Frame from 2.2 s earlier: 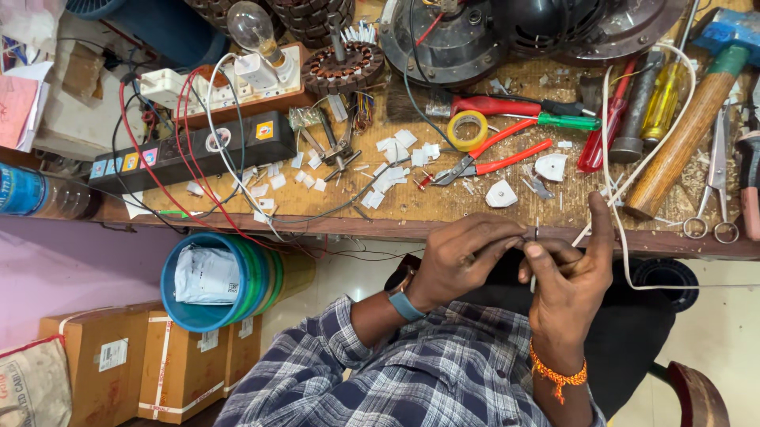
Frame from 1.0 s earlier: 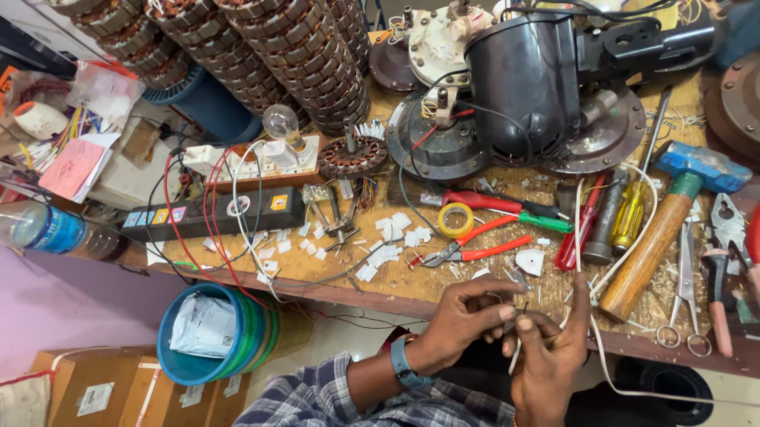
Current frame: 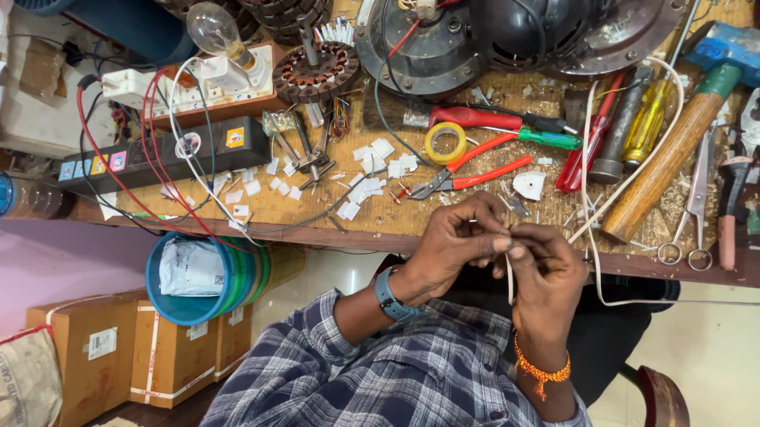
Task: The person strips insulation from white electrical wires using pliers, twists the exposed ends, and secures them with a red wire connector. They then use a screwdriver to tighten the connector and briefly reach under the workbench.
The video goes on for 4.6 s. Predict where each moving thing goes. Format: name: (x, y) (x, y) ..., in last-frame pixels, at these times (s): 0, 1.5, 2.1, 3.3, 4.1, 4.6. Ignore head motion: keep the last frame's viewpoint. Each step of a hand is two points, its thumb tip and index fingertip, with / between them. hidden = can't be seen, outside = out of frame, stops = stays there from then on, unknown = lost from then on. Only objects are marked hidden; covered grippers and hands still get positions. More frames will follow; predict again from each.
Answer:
white electrical cable: (590, 223) (584, 233) (586, 231) (563, 223) (568, 228) (562, 229)
small red connector: (401, 192) (401, 192) (401, 192) (426, 221) (431, 227) (435, 225)
left hand: (504, 240)/(500, 236) (250, 194)/(283, 200) (384, 210)/(397, 193) (412, 236)/(420, 176) (412, 221)/(432, 213) (416, 219)/(432, 213)
right hand: (509, 241)/(515, 225) (659, 302)/(672, 287) (612, 271)/(610, 279) (478, 244)/(488, 243) (508, 250)/(521, 246) (464, 243)/(477, 245)

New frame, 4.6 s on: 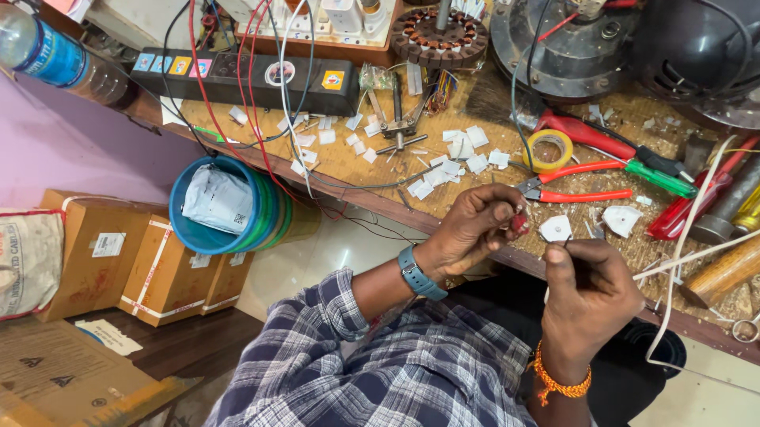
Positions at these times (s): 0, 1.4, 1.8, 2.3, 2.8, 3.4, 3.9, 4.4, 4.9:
white electrical cable: (673, 263) (671, 265) (678, 267) (682, 266) (682, 265) (679, 266) (692, 267) stops
small red connector: (518, 221) hidden hidden hidden (546, 262) (529, 236) (518, 236) (522, 246) (527, 246)
left hand: (504, 207)/(517, 207) (529, 256)/(533, 245) (533, 268)/(534, 249) (536, 267)/(539, 248) (532, 247)/(536, 242) (511, 220)/(521, 216) (502, 213)/(514, 218) (508, 224)/(515, 225) (512, 224)/(518, 225)
right hand: (553, 246)/(562, 253) (545, 252)/(561, 253) (554, 255)/(566, 256) (555, 267)/(567, 258) (575, 262)/(575, 261) (569, 249)/(573, 254) (542, 244)/(655, 206) (543, 249)/(640, 200) (544, 246)/(630, 198)

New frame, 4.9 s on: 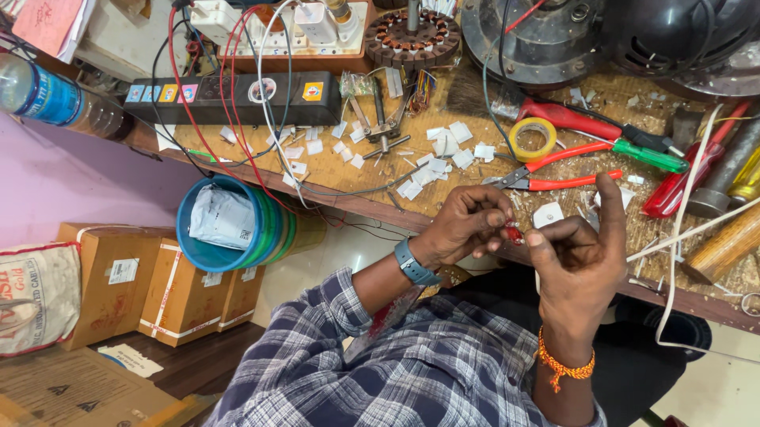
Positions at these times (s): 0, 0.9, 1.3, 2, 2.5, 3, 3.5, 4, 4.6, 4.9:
white electrical cable: (673, 240) (670, 242) (670, 243) (670, 241) (667, 240) (660, 242) (660, 245) (671, 255) (654, 240) (630, 242)
small red connector: (514, 234) (529, 220) (529, 221) (527, 217) (530, 216) (527, 213) (532, 216) (537, 218) (497, 187) (507, 186)
green-handled screwdriver: (632, 151) (632, 151) (632, 151) (632, 151) (632, 151) (632, 151) (632, 151) (632, 151) (632, 151) (594, 147)
left hand: (498, 214)/(505, 214) (519, 228)/(527, 205) (518, 222)/(524, 204) (520, 224)/(529, 196) (522, 223)/(532, 204) (522, 210)/(531, 193) (526, 218)/(538, 198) (529, 212)/(537, 195) (487, 183)/(495, 165) (504, 187)/(506, 174)
right hand: (529, 232)/(608, 177) (538, 228)/(608, 199) (535, 226)/(582, 213) (536, 226)/(578, 223) (537, 224)/(576, 227) (530, 230)/(574, 197) (535, 230)/(585, 214) (544, 244)/(586, 224) (692, 222)/(712, 210) (647, 176)/(659, 153)

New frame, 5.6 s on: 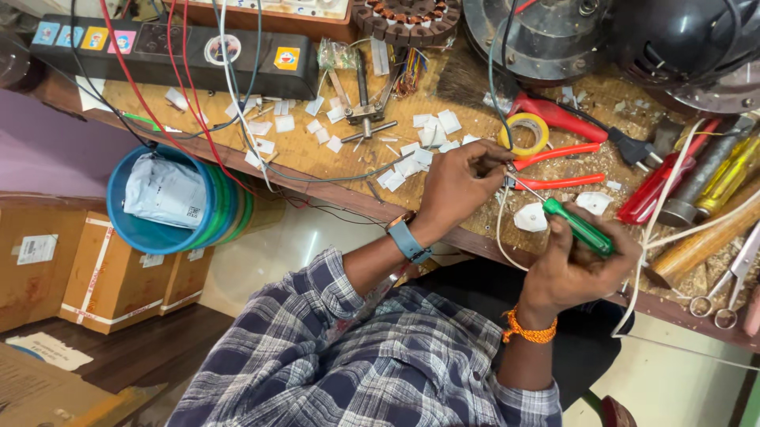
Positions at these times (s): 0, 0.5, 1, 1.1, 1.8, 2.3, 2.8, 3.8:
white electrical cable: (644, 247) (645, 247) (642, 249) (643, 245) (633, 242) (644, 239) (647, 241) (587, 246)
green-handled screwdriver: (562, 213) (558, 223) (559, 212) (552, 206) (541, 213) (536, 205) (538, 214) (498, 262)
left hand: (502, 168)/(508, 156) (507, 168)/(510, 155) (504, 166)/(507, 153) (503, 163)/(505, 152) (497, 162)/(500, 146) (496, 158)/(498, 143) (500, 161)/(500, 147) (486, 185)/(466, 137)
right hand: (559, 209)/(604, 216) (555, 211)/(584, 224) (544, 202)/(601, 201) (545, 204)/(595, 200) (537, 190)/(588, 191) (534, 189)/(588, 187) (532, 186)/(580, 190) (508, 216)/(521, 205)

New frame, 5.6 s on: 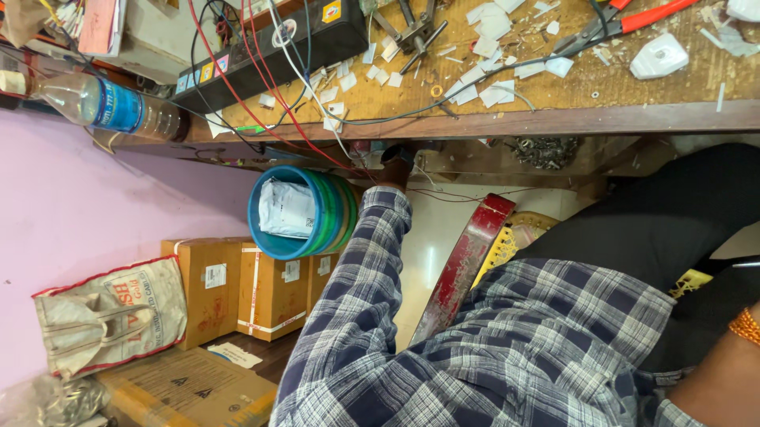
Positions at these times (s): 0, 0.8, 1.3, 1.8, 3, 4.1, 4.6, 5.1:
white electrical cable: hidden hidden hidden (745, 212) outside outside outside outside
small red connector: hidden hidden hidden hidden (634, 148) outside outside outside
green-handled screwdriver: hidden hidden hidden hidden (666, 205) outside (725, 245) outside
left hand: (412, 151)/(401, 149) (431, 155)/(424, 146) (403, 156)/(392, 150) (398, 165)/(384, 158) (605, 181)/(621, 119) outside outside outside

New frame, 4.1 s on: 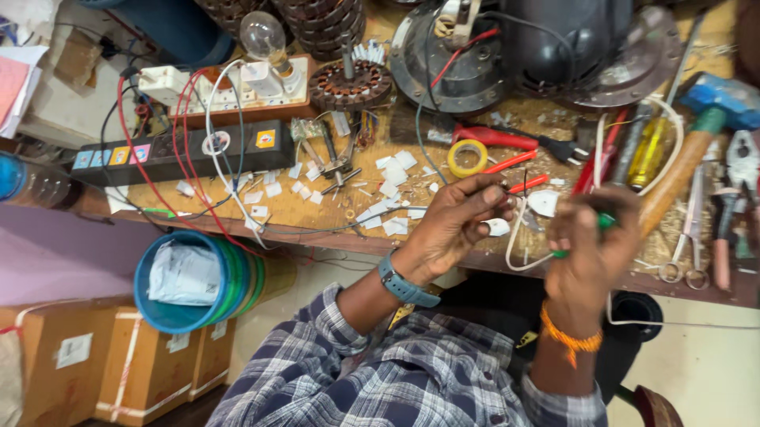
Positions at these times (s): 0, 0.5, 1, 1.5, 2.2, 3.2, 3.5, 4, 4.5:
white electrical cable: (597, 178) (595, 209) (605, 209) (605, 214) (606, 214) (614, 221) (613, 230) (613, 227) (614, 222)
small red connector: (507, 196) (511, 183) (536, 215) (538, 219) (539, 220) (538, 214) (541, 220) stops
green-handled screwdriver: (582, 235) (544, 358) (611, 252) (613, 265) (602, 264) (606, 248) (616, 252) stops
left hand: (494, 191)/(508, 184) (491, 172)/(509, 173) (521, 210)/(536, 202) (526, 212)/(544, 208) (527, 217)/(539, 208) (523, 212)/(531, 205) (527, 216)/(537, 206) stops
right hand: (576, 209)/(601, 197) (552, 349)/(581, 314) (592, 237)/(678, 250) (592, 257)/(672, 266) (587, 264)/(659, 264) (613, 258)/(689, 246) (643, 252)/(708, 244) (653, 285)/(687, 255) (680, 282)/(684, 259)

